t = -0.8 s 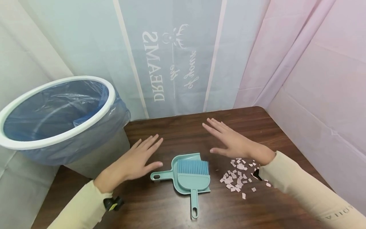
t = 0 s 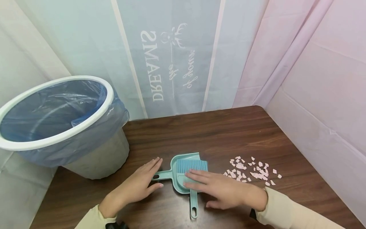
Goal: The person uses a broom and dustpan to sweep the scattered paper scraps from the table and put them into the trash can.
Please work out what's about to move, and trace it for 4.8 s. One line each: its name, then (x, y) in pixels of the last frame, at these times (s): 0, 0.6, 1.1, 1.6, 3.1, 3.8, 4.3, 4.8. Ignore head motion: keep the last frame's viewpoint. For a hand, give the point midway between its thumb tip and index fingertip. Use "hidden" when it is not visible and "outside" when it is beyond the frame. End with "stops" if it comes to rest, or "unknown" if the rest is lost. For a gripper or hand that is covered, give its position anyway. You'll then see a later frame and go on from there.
teal hand brush: (192, 176) (193, 178) (193, 177) (193, 170) (234, 158) (234, 167) (225, 171) (217, 166)
pile of pink paper scraps: (233, 175) (233, 175) (233, 175) (233, 175) (233, 175) (229, 180) (222, 179) (212, 176)
left hand: (164, 174) (168, 176) (171, 177) (173, 176) (167, 181) stops
right hand: (198, 196) (195, 207) (194, 205) (206, 185) (240, 153) (239, 168) (230, 164) (221, 156)

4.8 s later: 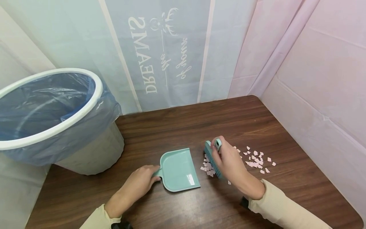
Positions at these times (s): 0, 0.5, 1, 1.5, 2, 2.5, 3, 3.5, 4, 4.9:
teal hand brush: (213, 157) (217, 154) (224, 162) (214, 156) (224, 161) (213, 157) (213, 146) (218, 171) (214, 165) (204, 146)
pile of pink paper scraps: (208, 167) (206, 164) (206, 164) (205, 164) (205, 164) (204, 164) (204, 164) (202, 161) (202, 158) (203, 162)
right hand: (217, 147) (223, 143) (228, 152) (221, 146) (230, 152) (219, 145) (220, 139) (220, 161) (216, 155) (212, 146)

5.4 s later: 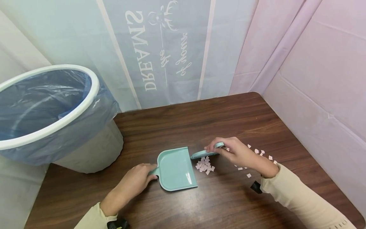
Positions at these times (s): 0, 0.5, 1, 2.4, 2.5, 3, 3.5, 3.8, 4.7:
teal hand brush: (206, 153) (216, 150) (210, 155) (186, 165) (189, 163) (200, 159) (200, 161) (205, 168) (210, 154)
pile of pink paper scraps: (204, 165) (204, 165) (203, 166) (180, 174) (177, 176) stops
right hand: (215, 151) (221, 143) (214, 152) (191, 152) (194, 149) (204, 146) (201, 154) (205, 159) (212, 144)

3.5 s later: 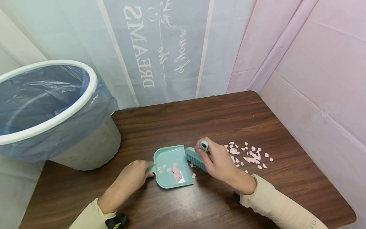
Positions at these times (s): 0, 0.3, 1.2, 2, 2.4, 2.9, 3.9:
teal hand brush: (198, 158) (204, 164) (208, 150) (193, 163) (194, 161) (204, 157) (233, 151)
right hand: (200, 150) (203, 156) (211, 141) (195, 152) (200, 147) (211, 143) (241, 137)

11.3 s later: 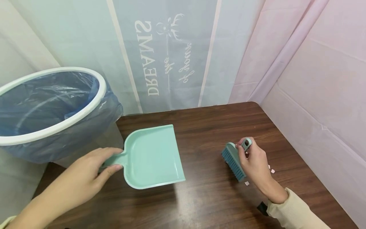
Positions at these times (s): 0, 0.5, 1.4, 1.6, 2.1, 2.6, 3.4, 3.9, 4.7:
teal dustpan: (152, 158) (167, 168) (177, 174) stops
teal hand brush: (236, 160) (235, 160) (235, 160) (235, 160) (235, 160) (234, 160) (249, 155) (246, 158) (232, 158)
pile of pink paper scraps: hidden hidden hidden hidden hidden hidden (237, 164) (235, 162) (226, 160)
left hand: (124, 161) (145, 174) (160, 179) (160, 179) (161, 178) (161, 179) stops
right hand: (243, 146) (243, 146) (244, 146) (244, 145) (243, 146) (244, 145) (262, 141) (255, 145) (239, 145)

